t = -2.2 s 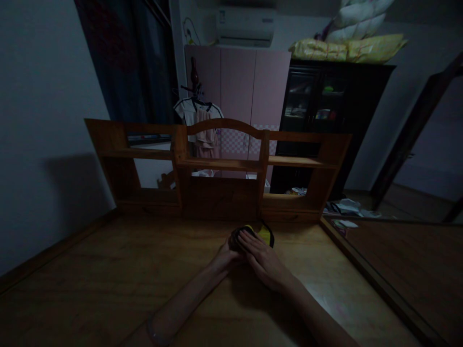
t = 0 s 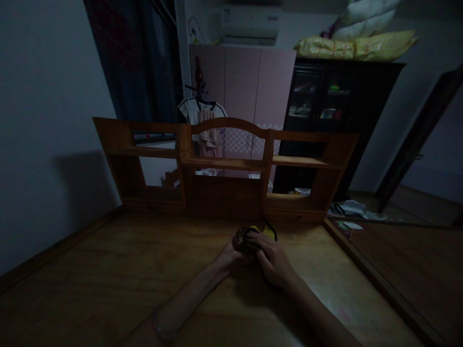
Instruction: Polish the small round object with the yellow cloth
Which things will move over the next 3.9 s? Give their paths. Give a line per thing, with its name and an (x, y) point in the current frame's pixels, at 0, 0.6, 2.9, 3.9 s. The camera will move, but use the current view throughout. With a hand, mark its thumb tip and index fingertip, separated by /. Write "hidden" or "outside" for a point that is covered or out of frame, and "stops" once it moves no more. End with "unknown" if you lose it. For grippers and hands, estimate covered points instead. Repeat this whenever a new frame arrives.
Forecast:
yellow cloth with black trim: (265, 236) (262, 237) (260, 236) (268, 255)
right hand: (259, 251)/(248, 237) (255, 252)/(243, 242) (256, 251)/(245, 240) (271, 238)/(263, 239)

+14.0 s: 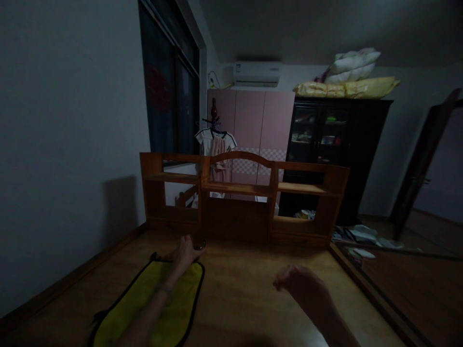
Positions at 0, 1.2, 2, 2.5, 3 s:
yellow cloth with black trim: (150, 305) (150, 305) (215, 276) (238, 275) (234, 274)
small round glass dish: (197, 245) (261, 254) (262, 255) (261, 253) (258, 259)
left hand: (205, 248)/(195, 239) (203, 261)/(208, 251) (236, 239)/(232, 238) (254, 244)/(253, 247) (254, 257)/(252, 254)
right hand: (292, 266)/(283, 279) (269, 246)/(262, 249) (270, 246)/(262, 251) (269, 246)/(265, 249) (263, 250)/(260, 253)

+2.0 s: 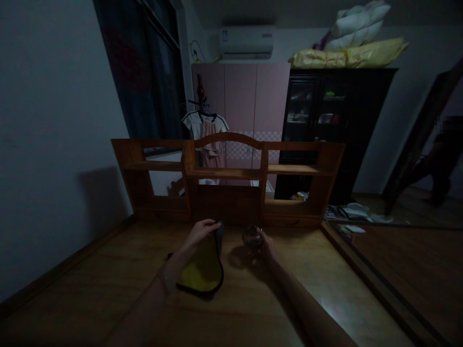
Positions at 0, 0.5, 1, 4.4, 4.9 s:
yellow cloth with black trim: (202, 262) (224, 261) (223, 258) (256, 279) (255, 275)
left hand: (222, 226)/(219, 224) (240, 230)/(241, 232) (242, 242)/(241, 238) (248, 240)/(253, 241) (234, 232)/(237, 240)
right hand: (259, 230)/(252, 235) (257, 230)/(253, 233) (251, 234)/(248, 237) unknown

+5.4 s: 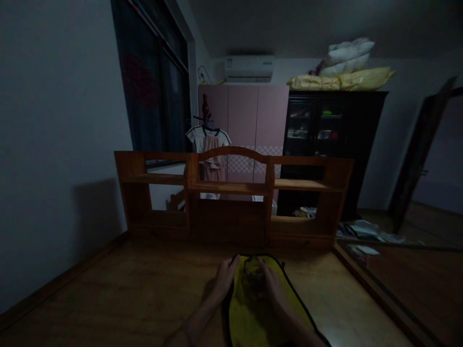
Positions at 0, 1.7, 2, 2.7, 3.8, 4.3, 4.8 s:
small round glass dish: (253, 270) (258, 275) (260, 275) (258, 277) (257, 284) (256, 283) (255, 281)
left hand: (240, 256)/(244, 266) (252, 266)/(253, 260) (257, 272)/(260, 262) (253, 270)/(254, 278) (249, 274)/(252, 274) (247, 280)/(253, 263) (245, 277)/(250, 265)
right hand: (260, 266)/(257, 264) (262, 265)/(256, 271) (262, 265)/(260, 270) (264, 264)/(258, 271) (259, 270)/(256, 278) unknown

